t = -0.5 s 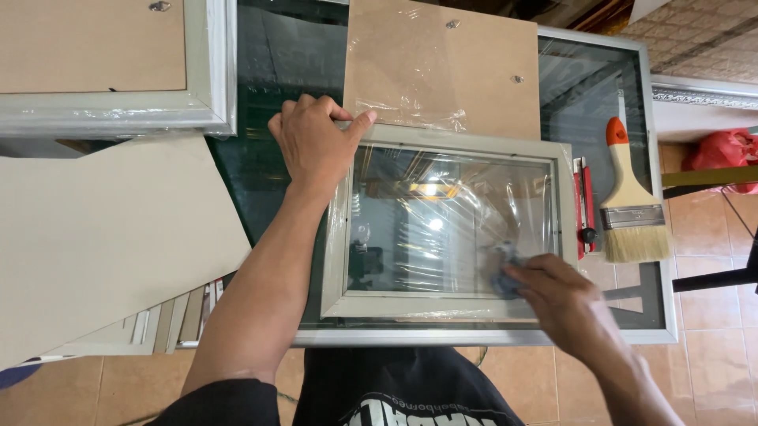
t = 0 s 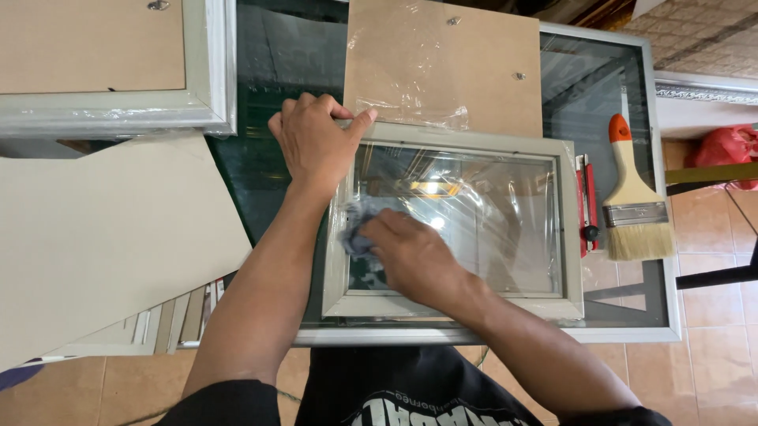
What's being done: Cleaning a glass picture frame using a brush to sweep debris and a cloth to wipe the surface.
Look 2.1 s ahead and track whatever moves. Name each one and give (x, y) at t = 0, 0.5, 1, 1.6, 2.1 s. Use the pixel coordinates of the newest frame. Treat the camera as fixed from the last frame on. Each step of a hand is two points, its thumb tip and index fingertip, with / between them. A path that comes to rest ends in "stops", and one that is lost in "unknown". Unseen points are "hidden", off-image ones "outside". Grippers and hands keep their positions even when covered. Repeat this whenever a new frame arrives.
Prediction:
blue-gray cloth: (362, 226) (534, 236) (398, 208) (377, 182) (545, 203)
right hand: (373, 242)/(362, 233) (540, 249)/(542, 229) (412, 220)/(401, 206) (385, 201)/(374, 185) (552, 220)/(553, 200)

